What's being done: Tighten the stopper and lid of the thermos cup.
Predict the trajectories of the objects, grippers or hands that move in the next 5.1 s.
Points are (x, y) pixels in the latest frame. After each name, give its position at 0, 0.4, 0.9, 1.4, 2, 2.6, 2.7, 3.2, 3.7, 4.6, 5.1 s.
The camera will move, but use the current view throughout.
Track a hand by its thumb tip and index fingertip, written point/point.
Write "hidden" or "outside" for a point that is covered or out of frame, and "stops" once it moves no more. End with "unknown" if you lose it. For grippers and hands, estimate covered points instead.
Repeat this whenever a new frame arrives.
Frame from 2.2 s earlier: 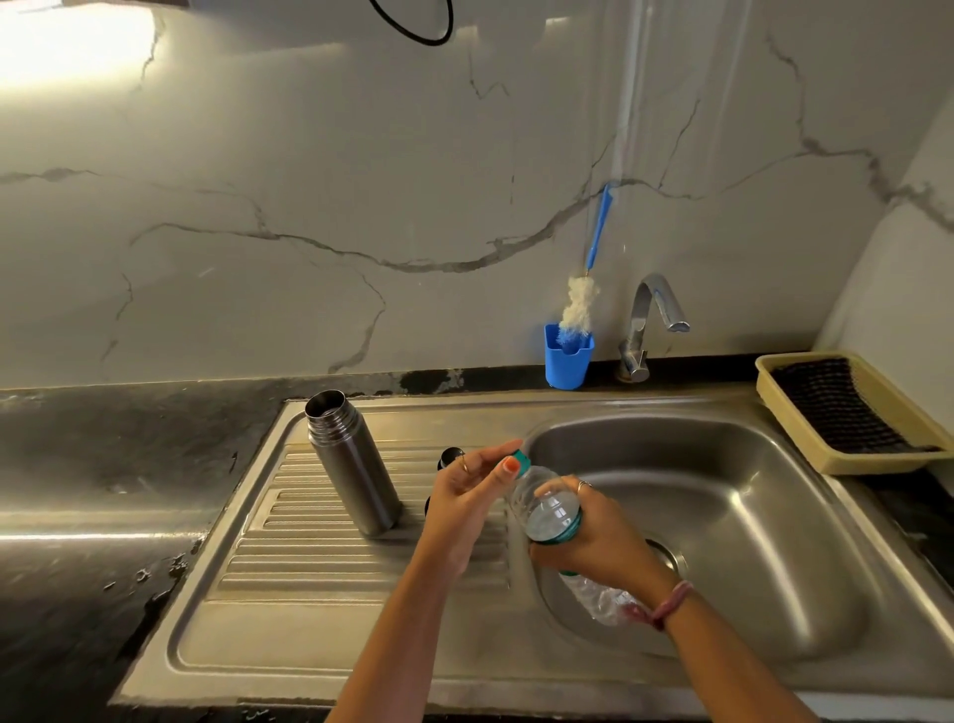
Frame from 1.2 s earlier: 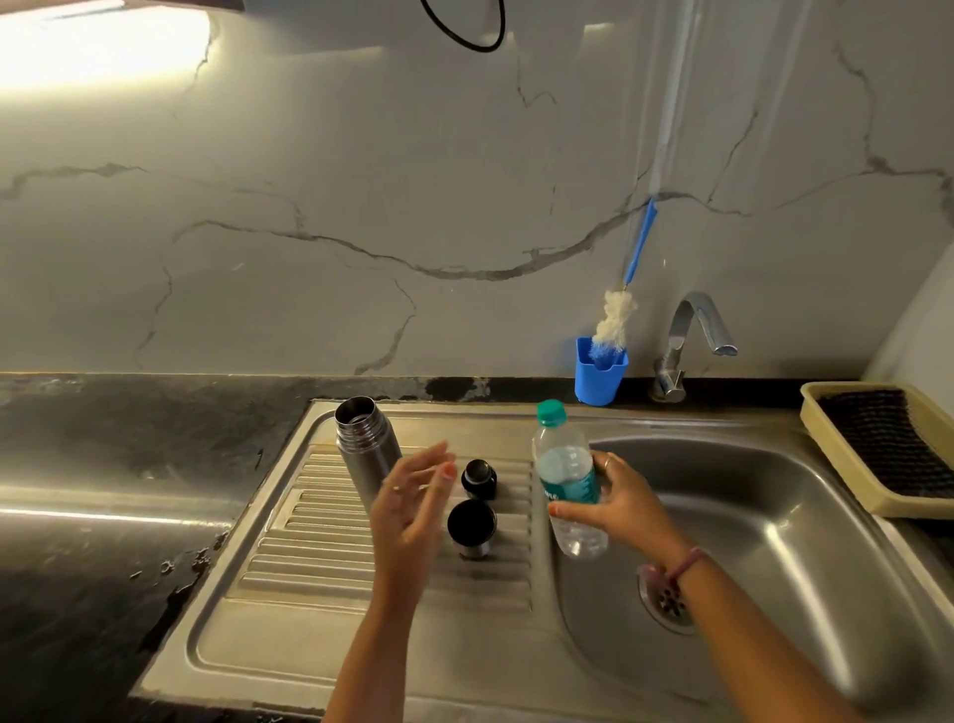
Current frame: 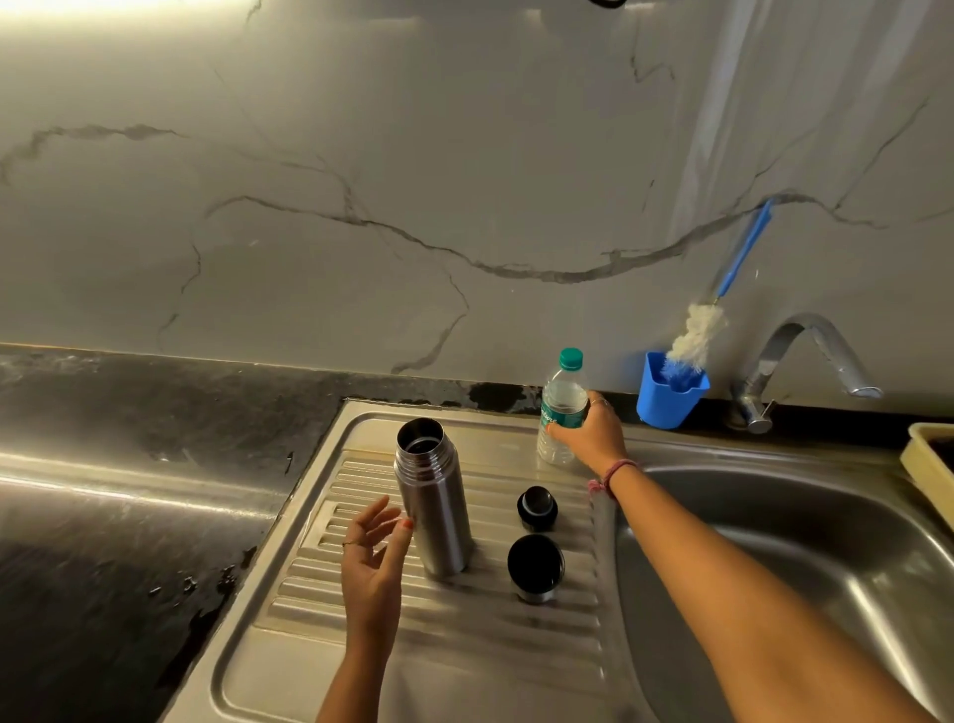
stainless steel thermos body: (434, 499) (434, 499) (432, 498) (432, 495) (418, 494) (439, 498) (454, 499) (579, 528) (703, 568) (740, 592) (752, 597)
black thermos stopper: (537, 508) (537, 508) (537, 508) (537, 508) (537, 508) (578, 494) (602, 490) (765, 504) (907, 526) outside outside
left hand: (412, 521)/(391, 497) (443, 522)/(392, 474) (464, 529)/(408, 477) (479, 520)/(426, 483) (465, 521)/(417, 486) (488, 535)/(441, 493) (500, 540)/(455, 494) (630, 581)/(577, 519) (775, 647)/(684, 550) (794, 657)/(721, 557) (809, 666)/(735, 563)
right hand: (548, 428)/(573, 401) (549, 430)/(584, 393) (586, 488)/(622, 441) (589, 534)/(607, 489) (548, 535)/(546, 472) (568, 520)/(572, 474) (591, 516)/(592, 467) (752, 530)/(749, 469) (871, 543)/(838, 449) (945, 569)/(852, 463) (935, 609)/(826, 470)

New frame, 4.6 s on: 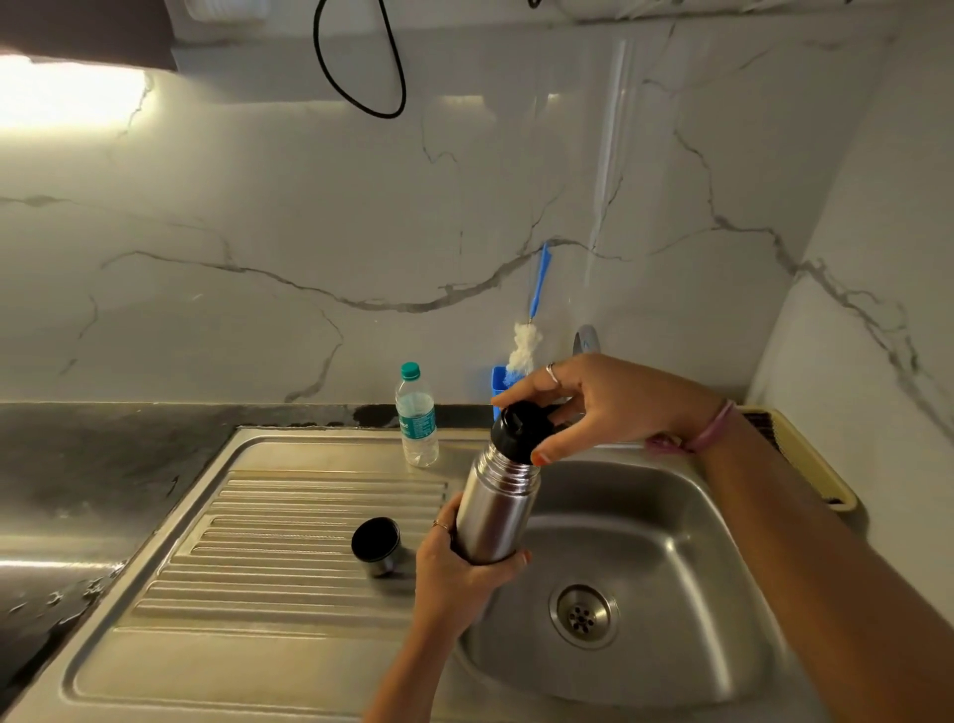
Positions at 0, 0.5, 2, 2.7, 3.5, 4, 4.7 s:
stainless steel thermos body: (493, 522) (498, 523) (499, 532) (486, 537) (462, 528) (448, 527) (446, 525)
black thermos stopper: (520, 431) (523, 447) (522, 449) (505, 459) (475, 450) (458, 442) (455, 439)
left hand: (526, 564)/(481, 498) (534, 567)/(487, 500) (536, 576)/(490, 508) (521, 583)/(474, 512) (493, 571)/(452, 506) (481, 568)/(442, 504) (477, 571)/(440, 503)
right hand: (533, 453)/(497, 399) (522, 477)/(481, 404) (494, 482)/(496, 424) (490, 488)/(483, 430) (479, 474)/(440, 423) (440, 475)/(443, 416) (458, 469)/(431, 410)

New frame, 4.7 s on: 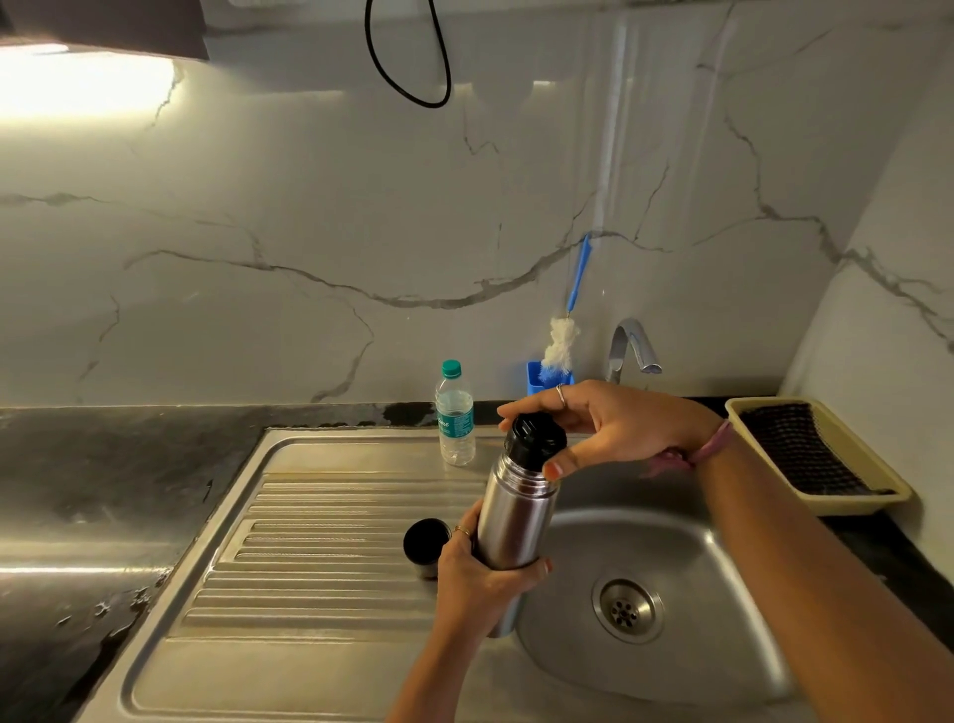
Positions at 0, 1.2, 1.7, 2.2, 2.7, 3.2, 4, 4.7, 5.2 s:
stainless steel thermos body: (514, 528) (505, 525) (511, 525) (513, 520) (514, 524) (509, 527) (507, 526) (496, 544) (470, 544)
black thermos stopper: (534, 441) (524, 441) (529, 446) (529, 439) (534, 446) (528, 442) (520, 434) (498, 444) (482, 452)
left hand: (550, 574)/(507, 505) (542, 566)/(499, 500) (546, 567)/(504, 501) (546, 562)/(503, 498) (546, 571)/(511, 504) (544, 569)/(503, 504) (539, 565)/(501, 502) (520, 593)/(498, 520) (495, 588)/(473, 521)
right hand: (544, 472)/(503, 411) (528, 480)/(491, 405) (533, 478)/(502, 418) (521, 463)/(516, 416) (528, 467)/(512, 411) (497, 466)/(523, 425) (497, 408)/(520, 414) (487, 452)/(481, 444) (449, 443)/(451, 435)

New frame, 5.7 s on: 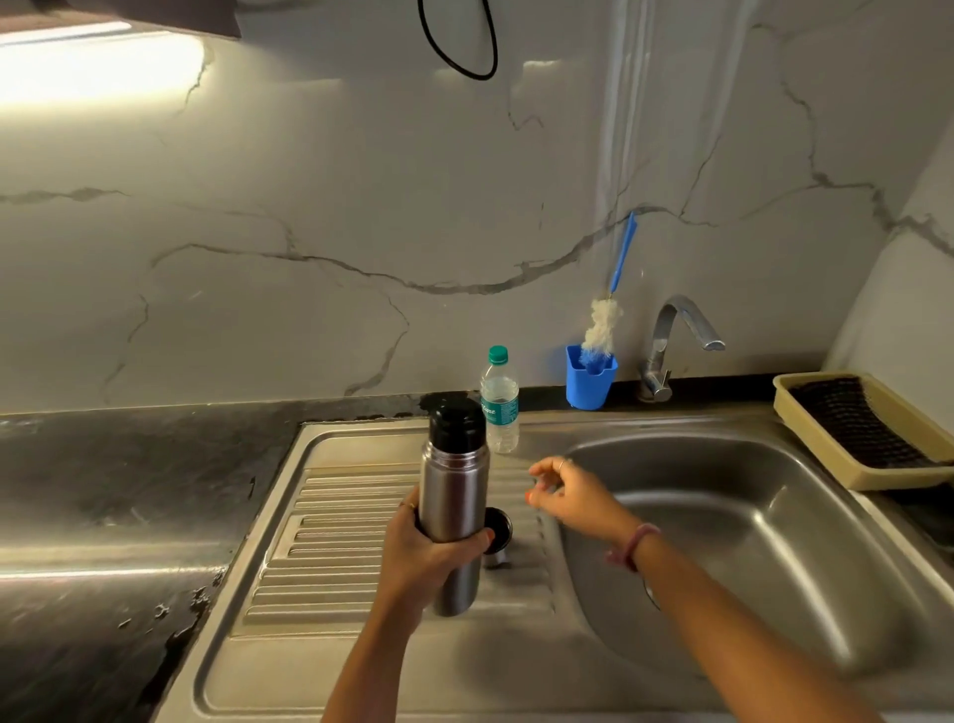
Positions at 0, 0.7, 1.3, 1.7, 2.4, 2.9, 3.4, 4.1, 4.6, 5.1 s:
stainless steel thermos body: (453, 519) (411, 533) (517, 522) (589, 516) (625, 506) (638, 511) (635, 512) (620, 523) (622, 510) (615, 517)
black thermos stopper: (456, 422) (410, 439) (531, 432) (607, 426) hidden hidden hidden hidden hidden hidden
steel thermos cup lid with black interior: (496, 535) (516, 507) (671, 457) (705, 392) (701, 419) (723, 436) (723, 440) (710, 448) (696, 455) (698, 451)
left hand: (488, 548)/(458, 499) (453, 559)/(416, 514) (553, 560)/(517, 502) (625, 556)/(586, 492) (668, 545)/(616, 471) (674, 553)/(634, 479) (666, 555)/(631, 480) (658, 567)/(613, 490) (649, 558)/(608, 477) (641, 563)/(601, 484)
right hand: (525, 499)/(528, 475) (507, 542)/(521, 486) (675, 483)/(643, 423) (696, 422)/(667, 351) (655, 441)/(669, 389) (684, 436)/(666, 386) (739, 480)/(662, 397) (684, 469)/(646, 394) (633, 422)/(669, 417) (718, 476)/(660, 418)

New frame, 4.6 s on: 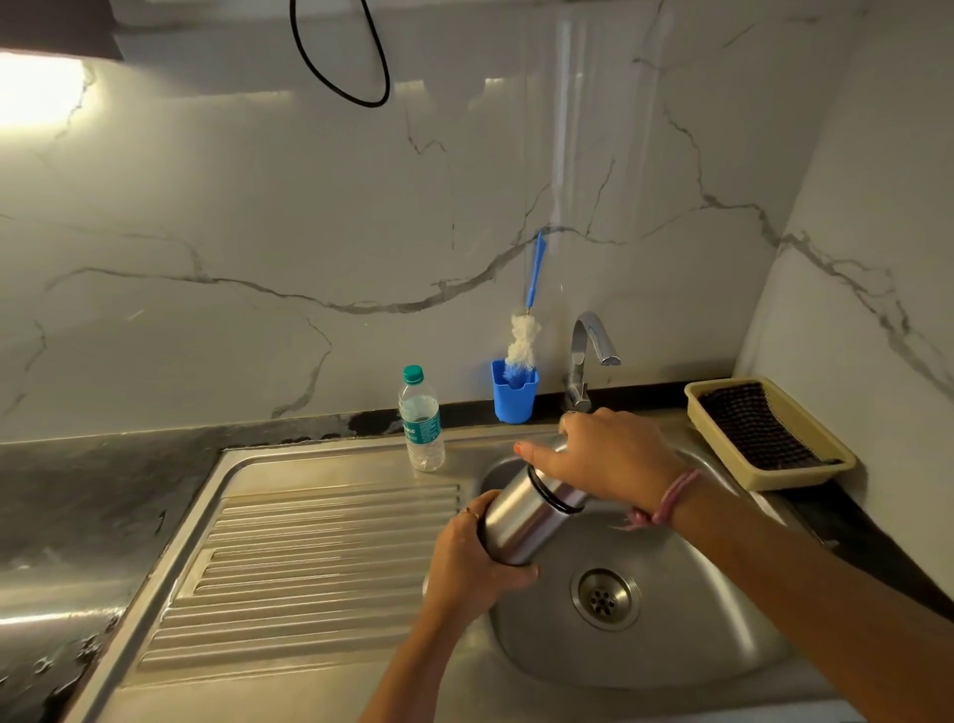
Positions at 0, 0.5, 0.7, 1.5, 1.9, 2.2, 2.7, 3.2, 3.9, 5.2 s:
stainless steel thermos body: (517, 528) (512, 535) (513, 533) (506, 524) (504, 528) (503, 542) (500, 545) (482, 549) (388, 506) (313, 433)
steel thermos cup lid with black interior: (559, 476) (551, 474) (546, 468) (540, 460) (536, 461) (541, 477) (526, 484) (503, 470) (389, 438) (307, 380)
left hand: (540, 574)/(506, 495) (534, 580)/(501, 503) (542, 572)/(503, 494) (534, 564)/(503, 497) (535, 570)/(500, 498) (519, 587)/(512, 516) (518, 590)/(504, 527) (508, 591)/(487, 528) (425, 530)/(392, 483) (318, 452)/(306, 416)
right hand: (512, 443)/(559, 434) (585, 494)/(540, 438) (539, 462)/(593, 449) (546, 476)/(523, 419) (530, 479)/(521, 413) (542, 516)/(512, 463) (506, 469)/(497, 458) (502, 448)/(490, 396) (361, 511)/(388, 455) (281, 425)/(316, 401)

